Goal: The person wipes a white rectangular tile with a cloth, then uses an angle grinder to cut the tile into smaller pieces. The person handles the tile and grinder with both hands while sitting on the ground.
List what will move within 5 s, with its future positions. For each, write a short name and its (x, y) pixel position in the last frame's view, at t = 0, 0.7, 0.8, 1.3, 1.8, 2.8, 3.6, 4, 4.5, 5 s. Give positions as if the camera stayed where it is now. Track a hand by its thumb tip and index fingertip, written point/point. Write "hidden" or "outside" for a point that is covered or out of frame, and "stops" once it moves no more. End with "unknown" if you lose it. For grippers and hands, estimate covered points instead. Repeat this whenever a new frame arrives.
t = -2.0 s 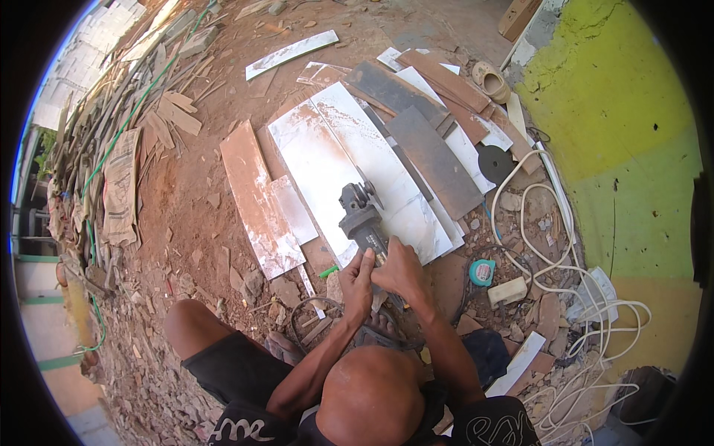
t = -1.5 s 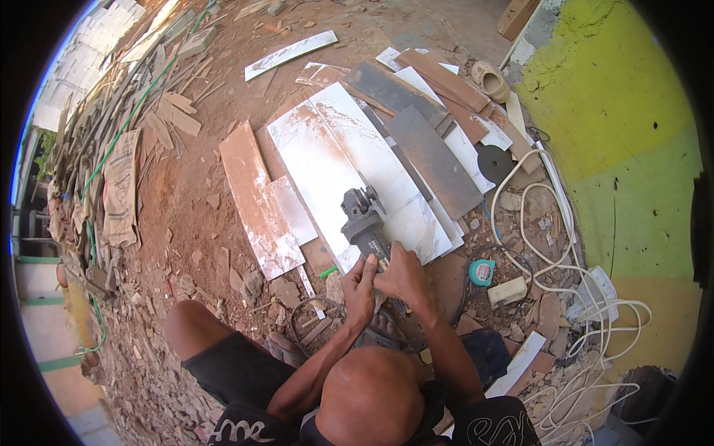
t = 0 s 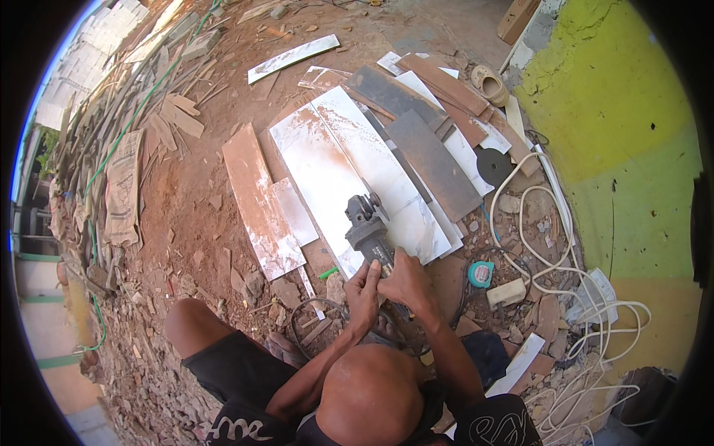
dark grey angle grinder: (370, 237) (368, 233) (369, 235) (373, 241) (375, 245) (431, 190) (459, 149) (535, 138) (493, 198) (385, 239)
left hand: (376, 264)/(384, 258) (373, 260)/(381, 254) (374, 261)/(381, 255) (378, 268)/(386, 263) (381, 272)/(387, 263) (383, 295)/(361, 267) (387, 302)/(373, 276) (392, 320)/(402, 333) (426, 355)/(423, 362) (381, 291)/(342, 266)
right hand: (376, 276)/(396, 263) (377, 271)/(394, 260) (377, 272)/(394, 261) (380, 277)/(400, 267) (380, 279)/(400, 269) (416, 240)/(430, 222) (435, 187)/(449, 183) (499, 160)/(511, 170) (467, 243)/(481, 232) (390, 280)/(406, 263)

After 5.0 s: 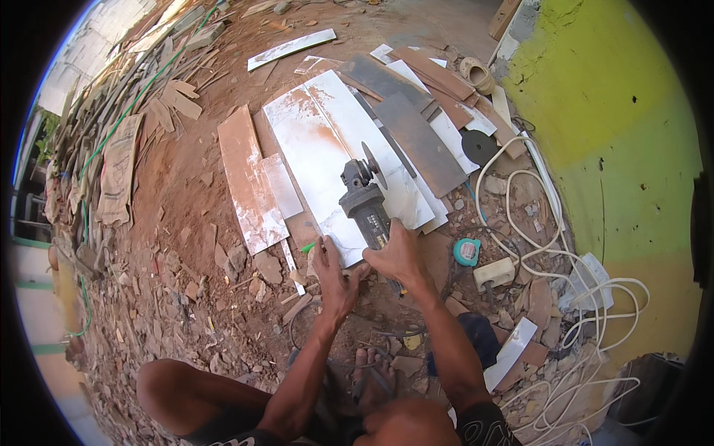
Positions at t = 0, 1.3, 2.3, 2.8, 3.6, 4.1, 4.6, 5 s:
left hand: (362, 266)/(323, 237) (363, 241)/(365, 232) (362, 239)/(364, 233) (360, 238)/(365, 232) (348, 264)/(339, 235) stops
right hand: (370, 250)/(388, 236) (360, 253)/(379, 242) (364, 255)/(378, 243) (366, 255)/(378, 243) (361, 260)/(377, 242) (360, 262)/(379, 246) (359, 264)/(379, 249) (359, 266)/(381, 252)

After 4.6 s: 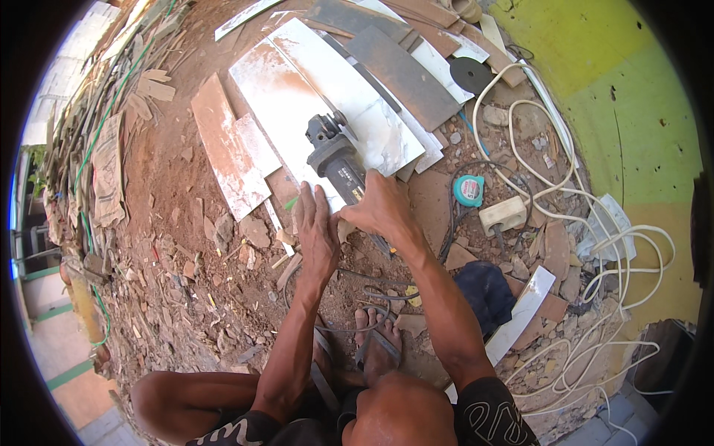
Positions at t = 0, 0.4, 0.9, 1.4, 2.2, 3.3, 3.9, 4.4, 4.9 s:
dark grey angle grinder: (338, 162) (339, 164) (342, 167) (345, 171) (351, 178) (358, 188) (361, 194) (366, 199) (370, 205)
right hand: (345, 213)/(368, 194) (344, 215)/(370, 197) (355, 216)/(373, 198) (358, 218)/(376, 203) (367, 226)/(383, 208) (372, 235)/(388, 217) (376, 241)/(392, 223) (381, 247)/(396, 228) (383, 252)/(399, 233)

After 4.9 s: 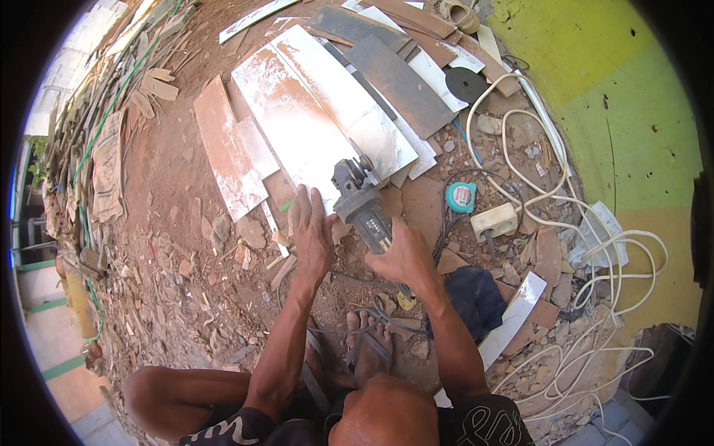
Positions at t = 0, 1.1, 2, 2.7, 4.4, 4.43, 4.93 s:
dark grey angle grinder: (364, 209) (367, 213) (334, 166) (333, 162) (349, 190) (349, 190) (355, 196)
right hand: (376, 255)/(392, 237) (379, 255)/(394, 240) (345, 210)/(364, 194) (343, 210)/(363, 192) (361, 235)/(378, 218) (361, 235)/(379, 218) (365, 239)/(383, 223)

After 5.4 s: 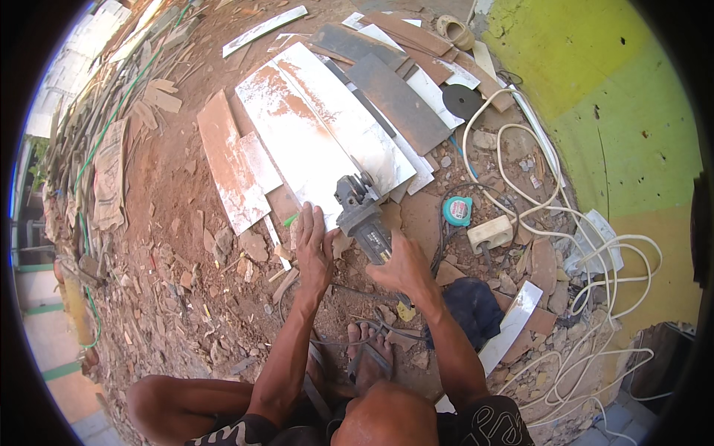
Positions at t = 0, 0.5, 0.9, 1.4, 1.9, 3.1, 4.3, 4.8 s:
dark grey angle grinder: (365, 224) (370, 229) (372, 231) (369, 227) (370, 221) (495, 191) (505, 212) (514, 210)
white marbled tile piece: (351, 113) (351, 113) (351, 113) (351, 113) (351, 113) (355, 125) (354, 121) (386, 1)
right hand: (376, 265)/(390, 247) (380, 268)/(393, 249) (381, 271)/(393, 249) (379, 265)/(391, 249) (377, 260)/(391, 242) (470, 225)/(479, 210) (478, 244)/(487, 235) (486, 242)/(495, 232)

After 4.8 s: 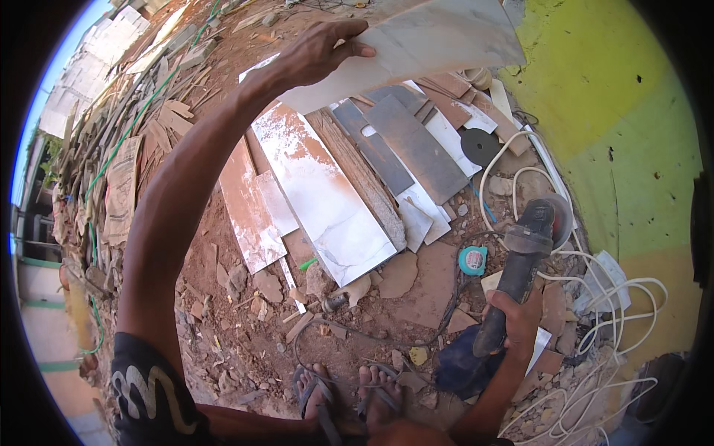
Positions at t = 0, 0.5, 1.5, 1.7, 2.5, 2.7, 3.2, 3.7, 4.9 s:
dark grey angle grinder: (523, 261) (529, 258) (412, 208) (382, 198) (304, 171) (300, 172) stops
white marbled tile piece: (407, 50) (297, 168) (343, 232) (340, 236) (328, 242) stops
left hand: (374, 50)/(371, 38) (260, 127)/(280, 131) (356, 242)/(312, 232) (370, 280)/(331, 261) (385, 316)/(378, 310) stops
right hand: (494, 294)/(504, 282) (496, 297)/(506, 282) (398, 259)/(406, 243) (373, 240)/(386, 223) (318, 216)/(333, 200) (317, 217)/(331, 200) (313, 213)/(325, 199) (316, 215)/(327, 201) (317, 220)/(327, 203)

